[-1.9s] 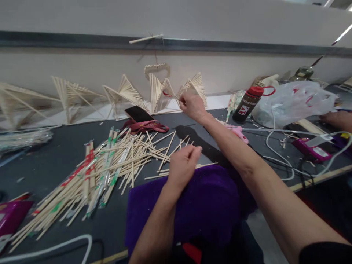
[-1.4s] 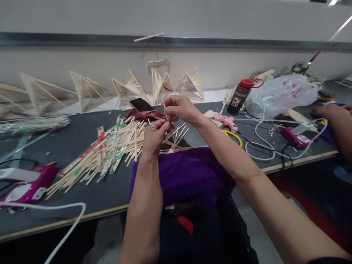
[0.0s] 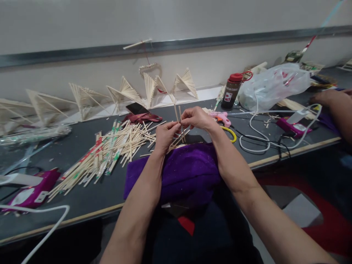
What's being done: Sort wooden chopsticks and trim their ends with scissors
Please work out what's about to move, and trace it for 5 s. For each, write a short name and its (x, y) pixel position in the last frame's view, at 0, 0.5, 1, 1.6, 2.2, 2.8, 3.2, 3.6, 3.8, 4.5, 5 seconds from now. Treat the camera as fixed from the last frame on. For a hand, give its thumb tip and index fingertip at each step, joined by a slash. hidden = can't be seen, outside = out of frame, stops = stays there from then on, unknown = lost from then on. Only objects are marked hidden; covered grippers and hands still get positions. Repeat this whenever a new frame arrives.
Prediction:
wooden chopstick: (178, 121) (176, 122) (153, 119) (149, 119) (140, 117) (126, 116) (122, 117) (114, 118) (129, 117) (165, 119) (165, 119)
wooden chopstick: (181, 122) (179, 124) (173, 147) (172, 151) stops
wooden chopstick: hidden hidden hidden hidden hidden hidden (163, 133) (153, 122) (161, 114) (170, 119) (170, 121)
left hand: (181, 125)/(182, 124) (181, 128)/(181, 128) (154, 117)/(155, 117) (150, 116)/(152, 117) (144, 116)/(145, 117) (129, 115)/(133, 116) (126, 116)/(130, 116) (118, 115)/(125, 117) (131, 115)/(136, 116) (168, 122)/(170, 121) (166, 122)/(168, 120)
right hand: (184, 123)/(182, 123) (182, 126)/(180, 126) (182, 143)/(178, 145) (181, 139)/(177, 139) (182, 138)/(179, 139) (169, 129)/(166, 130) (171, 126)/(170, 127) (157, 125)/(157, 125) (165, 120)/(165, 120) (173, 127)/(171, 127) (173, 126)/(170, 127)

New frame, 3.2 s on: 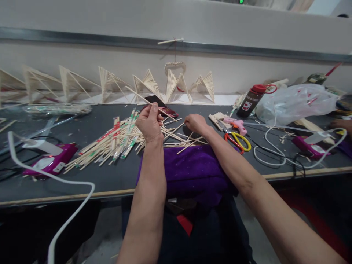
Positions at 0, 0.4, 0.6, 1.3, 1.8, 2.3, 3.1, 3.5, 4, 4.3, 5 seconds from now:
wooden chopstick: (151, 105) (145, 104) (157, 106) (186, 114) (186, 115) (168, 109) (159, 105) (177, 111) (184, 113) stops
wooden chopstick: (177, 128) (170, 116) (179, 110) (187, 117) (187, 118) (182, 150) (179, 146) (179, 146) (179, 146) hidden hidden
wooden chopstick: hidden hidden hidden hidden hidden hidden (178, 124) (187, 112) stops
left hand: (155, 104)/(157, 105) (149, 102)/(153, 106) (160, 104)/(162, 106) (189, 118)/(189, 118) (188, 118)/(188, 117) (170, 108)/(170, 108) (162, 106)/(163, 107) (180, 113)/(180, 112) (186, 117)/(187, 117) stops
right hand: (188, 123)/(186, 124) (174, 120)/(173, 120) (184, 116)/(183, 116) (191, 124)/(188, 124) (191, 123)/(188, 124) (197, 147)/(194, 146) (181, 123)/(180, 123) (187, 117)/(185, 117) (187, 120)/(184, 120) stops

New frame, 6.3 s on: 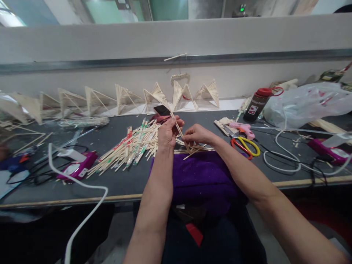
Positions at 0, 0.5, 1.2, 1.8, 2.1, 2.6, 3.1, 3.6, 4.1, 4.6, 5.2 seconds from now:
wooden chopstick: (179, 130) (171, 132) (167, 128) (164, 127) (166, 126) (167, 125) (165, 126) (164, 127) (166, 127) (168, 127) (165, 127)
wooden chopstick: (180, 130) (172, 130) (168, 128) (165, 126) (167, 124) (167, 124) (166, 125) (165, 125) (166, 124) (169, 126) (166, 126)
left hand: (176, 118)/(177, 117) (161, 119)/(162, 118) (155, 120)/(156, 119) (152, 123)/(152, 119) (152, 122)/(153, 119) (154, 121)/(156, 119) (152, 122)/(153, 119) (152, 122)/(153, 120) (153, 122)/(155, 121) (155, 122)/(157, 121) (152, 122)/(153, 122)
right hand: (183, 140)/(186, 143) (186, 143)/(190, 145) (189, 138)/(187, 138) (187, 132)/(184, 133) (188, 128)/(185, 129) (189, 128)/(187, 128) (190, 130)/(186, 130) (186, 132)/(184, 131) (188, 128)/(185, 128) (191, 129)/(191, 128) (185, 134)/(183, 135)

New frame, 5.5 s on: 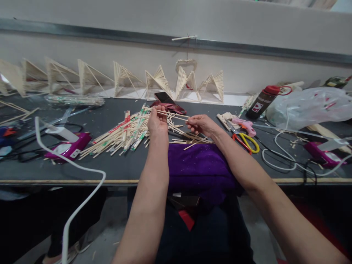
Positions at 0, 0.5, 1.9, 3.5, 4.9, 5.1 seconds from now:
left hand: (154, 107)/(155, 105) (155, 102)/(156, 96) (153, 105)/(153, 100) unknown
right hand: (189, 122)/(187, 124) (187, 128)/(185, 132) (187, 122)/(188, 119) (188, 122)/(188, 118) stops

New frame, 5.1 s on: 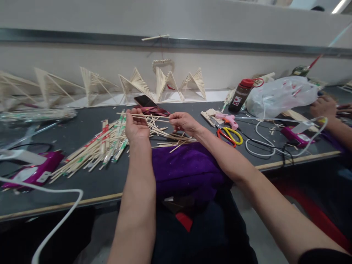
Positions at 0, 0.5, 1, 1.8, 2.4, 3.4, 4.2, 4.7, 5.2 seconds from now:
scissors with red and yellow handles: (224, 132) (224, 132) (224, 132) (224, 132) (220, 128) (172, 106) (160, 113) (167, 115) (153, 109)
wooden chopstick: (147, 117) (166, 104) (174, 109) (170, 103) (173, 107) (157, 108) (148, 108) (155, 111) (141, 109)
wooden chopstick: (148, 116) (167, 103) (176, 109) (171, 104) (174, 107) (158, 108) (149, 108) (156, 111) (142, 108)
left hand: (127, 113)/(129, 111) (167, 109)/(170, 105) (177, 115)/(178, 116) (172, 108)/(175, 109) (174, 111)/(178, 111) (169, 107)/(168, 112) (163, 109)/(161, 114) (170, 112)/(167, 117) (157, 107)/(155, 113)
right hand: (170, 123)/(171, 119) (176, 110)/(173, 103) (175, 107)/(174, 109) (213, 114)/(209, 114) (227, 135)/(229, 132) (185, 120)/(184, 107) (190, 113)/(185, 109) (190, 117)/(187, 120) (209, 109)/(207, 106)

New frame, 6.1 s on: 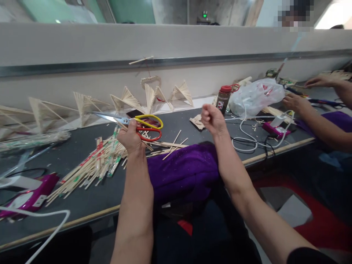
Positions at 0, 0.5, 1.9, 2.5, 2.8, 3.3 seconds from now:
scissors with red and yellow handles: (130, 122) (131, 122) (137, 121) stops
wooden chopstick: (122, 125) (123, 125) (127, 122) stops
wooden chopstick: (123, 125) (124, 125) (128, 122) stops
left hand: (133, 120)/(136, 125) (136, 121)/(137, 125) (141, 119)/(142, 123) (142, 119)/(144, 124) stops
right hand: (206, 106)/(199, 109) (158, 216)/(149, 221) (187, 142)/(196, 147) (204, 131)/(203, 130) (198, 136)/(197, 135) (214, 140)/(210, 140)

